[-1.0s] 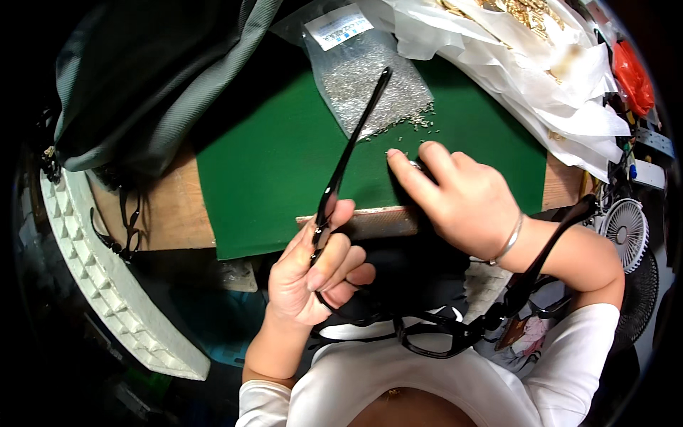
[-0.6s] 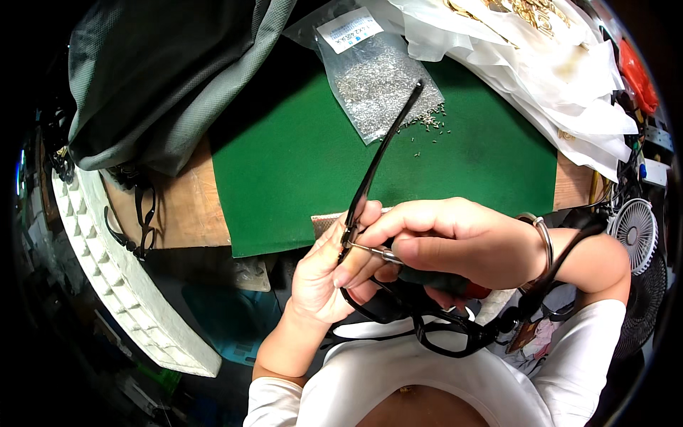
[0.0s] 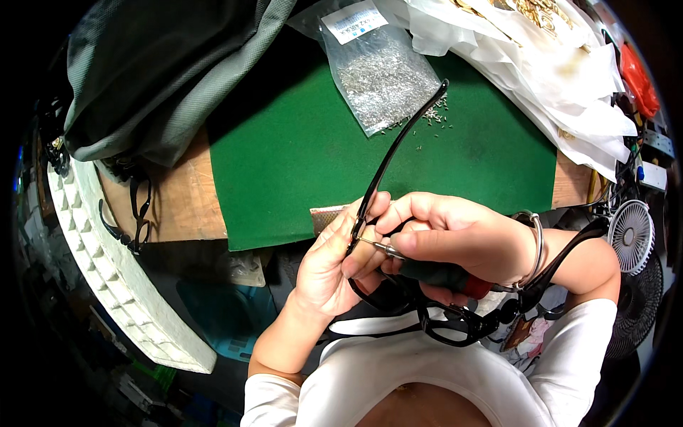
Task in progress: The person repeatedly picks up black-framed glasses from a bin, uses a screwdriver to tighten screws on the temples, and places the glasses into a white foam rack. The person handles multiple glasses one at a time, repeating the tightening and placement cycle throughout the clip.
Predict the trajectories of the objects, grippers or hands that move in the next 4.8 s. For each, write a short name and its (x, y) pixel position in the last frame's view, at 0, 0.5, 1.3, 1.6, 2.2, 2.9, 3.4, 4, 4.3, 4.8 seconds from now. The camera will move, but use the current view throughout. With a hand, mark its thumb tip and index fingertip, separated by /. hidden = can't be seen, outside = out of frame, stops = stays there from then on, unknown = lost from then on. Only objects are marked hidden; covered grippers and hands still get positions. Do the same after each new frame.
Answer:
black-framed glasses with gold trim: (418, 303) (299, 255) (299, 195) (298, 215) (342, 220) (313, 235) (328, 254) (433, 328) (416, 327) (405, 335)
green and red electric screwdriver: (432, 272) (451, 233) outside outside (481, 234) (484, 217) (467, 163) (461, 154) (456, 155) (434, 281)
gold temple ornament: hidden hidden hidden hidden (409, 254) (306, 298) (243, 303) (355, 290) (332, 284) (334, 270)
left hand: (338, 220)/(381, 191) (269, 209)/(306, 193) (327, 294)/(271, 269) (379, 322)/(361, 271) (396, 267)/(395, 247) (335, 312)/(335, 292) (238, 316)/(242, 234) (329, 254)/(355, 300) (317, 230)/(371, 208) (321, 227)/(365, 211)
right hand: (398, 240)/(385, 237) (426, 216)/(407, 202) outside outside (421, 271)/(438, 238) (441, 267)/(415, 188) (453, 185)/(457, 135) (448, 171)/(434, 139) (452, 173)/(425, 138) (416, 263)/(381, 265)

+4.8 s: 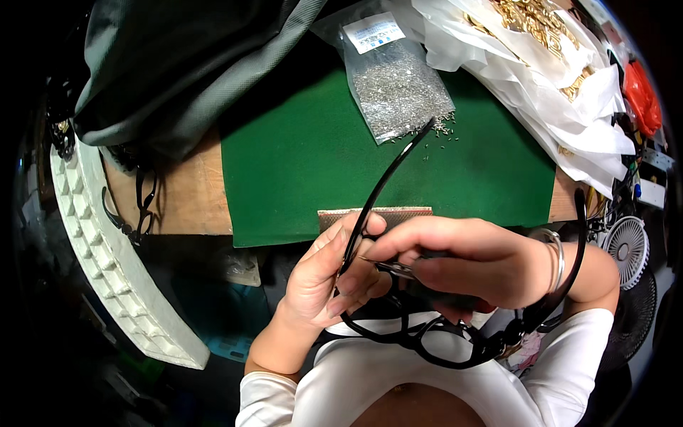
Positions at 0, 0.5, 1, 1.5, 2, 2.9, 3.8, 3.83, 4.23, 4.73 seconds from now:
black-framed glasses with gold trim: (408, 335) (411, 332) (418, 334) (445, 320) (419, 318) (422, 319) (429, 292) (425, 285) (159, 243) (156, 191)
green and red electric screwdriver: (438, 284) (439, 286) (445, 267) (467, 183) (469, 183) (441, 286) (458, 267) (448, 251) (449, 191) (448, 184)
gold temple ornament: (341, 271) (351, 262) (349, 273) (377, 281) (349, 260) (356, 248) (374, 263) (378, 266) hidden hidden
left hand: (330, 229)/(374, 216) (340, 225)/(382, 212) (334, 226)/(380, 222) (352, 285)/(403, 247) (339, 240)/(380, 213) (348, 232)/(384, 213) (379, 263)/(385, 220) (387, 270)/(386, 224) (131, 276)/(135, 258) (171, 209)/(142, 190)
right hand: (421, 266)/(387, 268) (411, 261)/(386, 253) (427, 263)/(406, 247) (463, 195)/(456, 165) (459, 197)/(448, 169) (413, 266)/(393, 279) (431, 259)/(412, 246) (432, 246)/(414, 233) (440, 199)/(433, 178) (436, 187)/(433, 174)

